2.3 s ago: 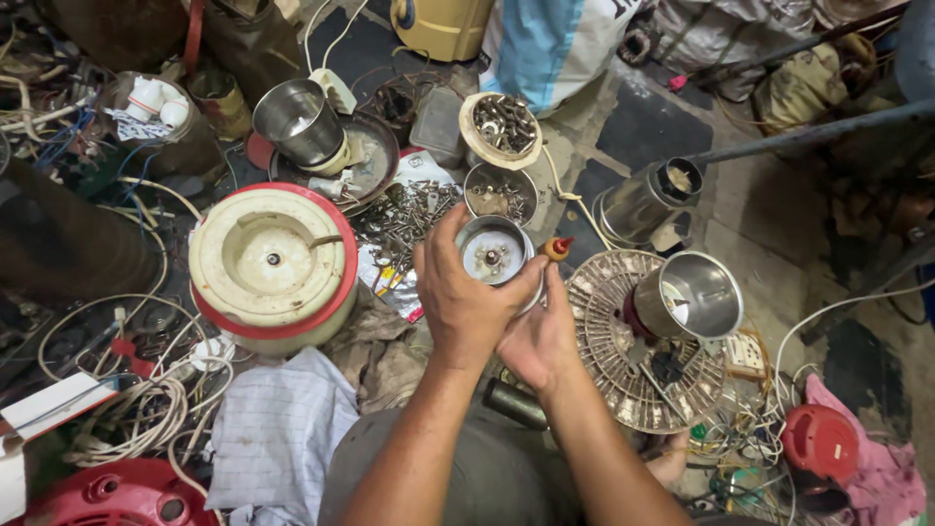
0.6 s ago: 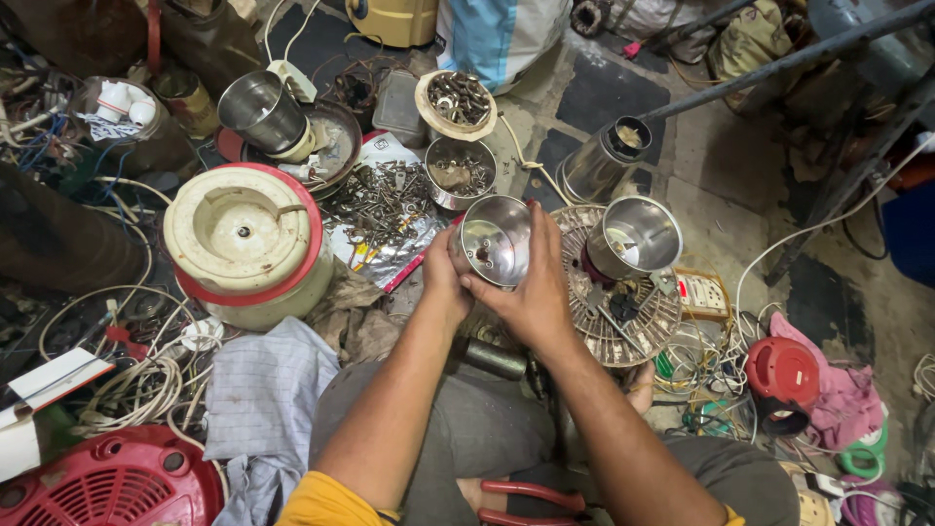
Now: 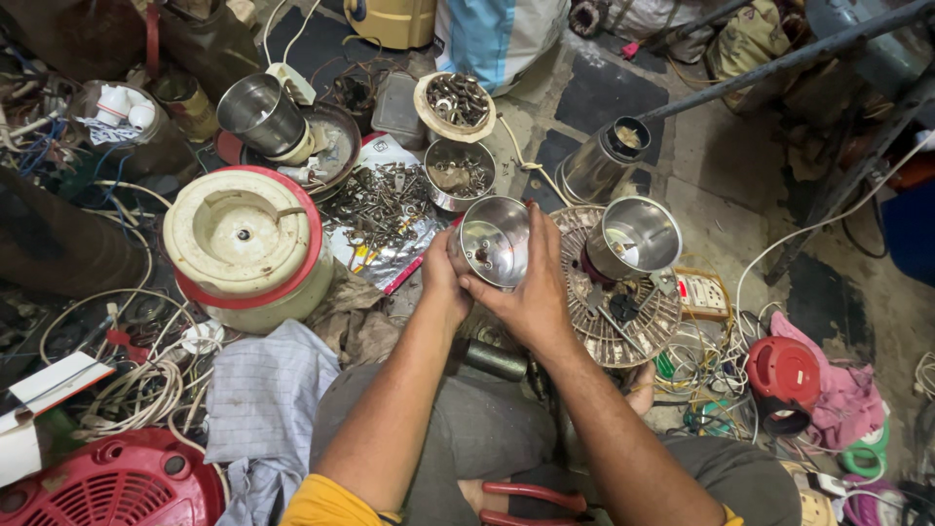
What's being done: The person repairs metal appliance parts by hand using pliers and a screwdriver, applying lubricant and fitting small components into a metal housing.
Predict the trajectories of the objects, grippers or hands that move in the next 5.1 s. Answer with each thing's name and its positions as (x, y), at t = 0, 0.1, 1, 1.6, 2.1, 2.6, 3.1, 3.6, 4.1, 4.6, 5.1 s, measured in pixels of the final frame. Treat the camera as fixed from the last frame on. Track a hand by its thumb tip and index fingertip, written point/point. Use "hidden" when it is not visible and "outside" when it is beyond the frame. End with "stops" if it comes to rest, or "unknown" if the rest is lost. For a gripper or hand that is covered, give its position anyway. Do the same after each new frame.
small steel mixer jar: (494, 244) (494, 246) (521, 293) (656, 396) (645, 389) (571, 252) (519, 246) (451, 279) (466, 280) stops
short hollow metal pipe: (495, 359) (495, 359) (495, 359) (518, 362) (456, 289) (448, 269) (445, 288) hidden hidden hidden hidden
heavy steel bar: hidden hidden (579, 417) (579, 417) (579, 417) (579, 417) (579, 417) (573, 404) (567, 392) (575, 407) (634, 457)
left hand: (449, 230)/(472, 225) (449, 227)/(472, 222) (472, 251)/(497, 257) (506, 353)/(506, 338) (454, 308)/(463, 280) (442, 285)/(450, 260) (429, 308)/(444, 268) (406, 273)/(408, 254) (389, 260)/(395, 245) (409, 302)/(406, 284) (521, 359)/(512, 355)
right hand: (462, 284)/(538, 201) (466, 282)/(541, 203) (585, 439)/(622, 378) (666, 430)/(681, 445) (652, 422)/(662, 421) (565, 300)/(582, 286) (507, 290)/(524, 276) (449, 323)/(467, 279) (553, 399)/(568, 364) (567, 409)/(583, 371) (627, 436)/(608, 441)

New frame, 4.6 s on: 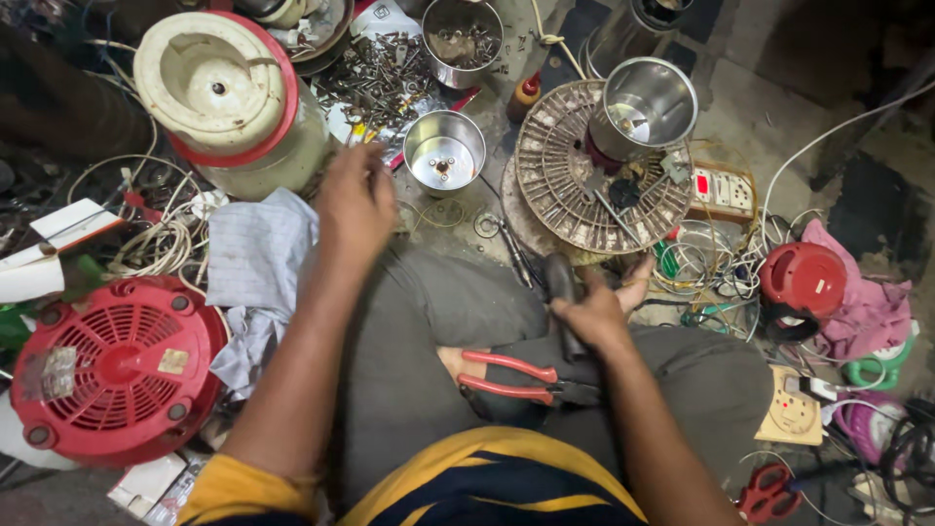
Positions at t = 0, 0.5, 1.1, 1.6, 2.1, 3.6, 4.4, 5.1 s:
heavy steel bar: (564, 302) (611, 347) (601, 339) (580, 331) (555, 277) (660, 307) (587, 285) (552, 285)
thin metal punch: (514, 254) (524, 272) (516, 230) (445, 134) (450, 132) (492, 252) stops
left hand: (386, 174)/(382, 154) (515, 254)/(507, 250) (524, 240)/(514, 225) (452, 150)/(437, 129) (455, 153)/(441, 136) (525, 397)/(516, 385) (442, 149)/(422, 131) (454, 148)/(436, 126)
right hand: (556, 304)/(579, 271) (607, 328)/(590, 333) (597, 336)/(584, 317) (571, 339)/(566, 327) (542, 308)/(549, 285) (632, 319)/(643, 308) (576, 310)/(589, 287) (540, 322)/(553, 299)

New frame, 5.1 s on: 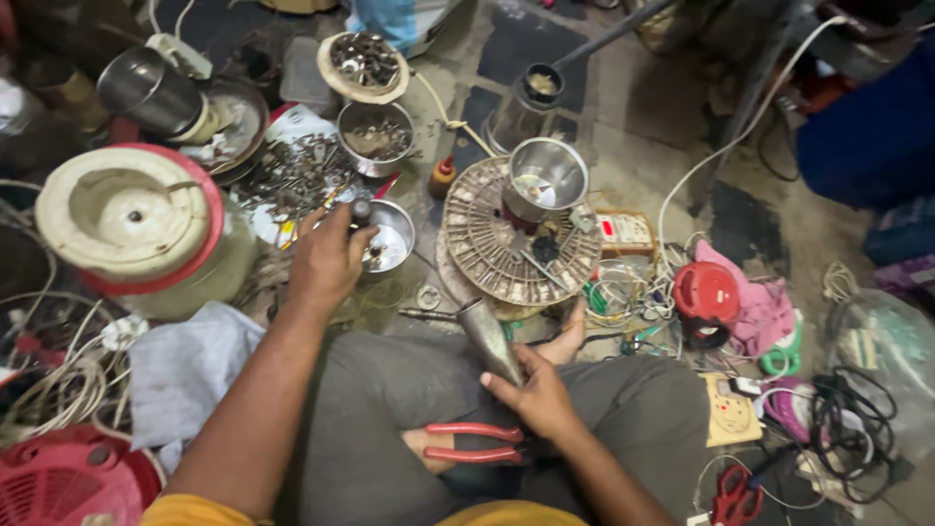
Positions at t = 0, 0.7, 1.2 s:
right hand: (487, 381)/(495, 356) (457, 372)/(448, 350) (456, 366)/(457, 337)

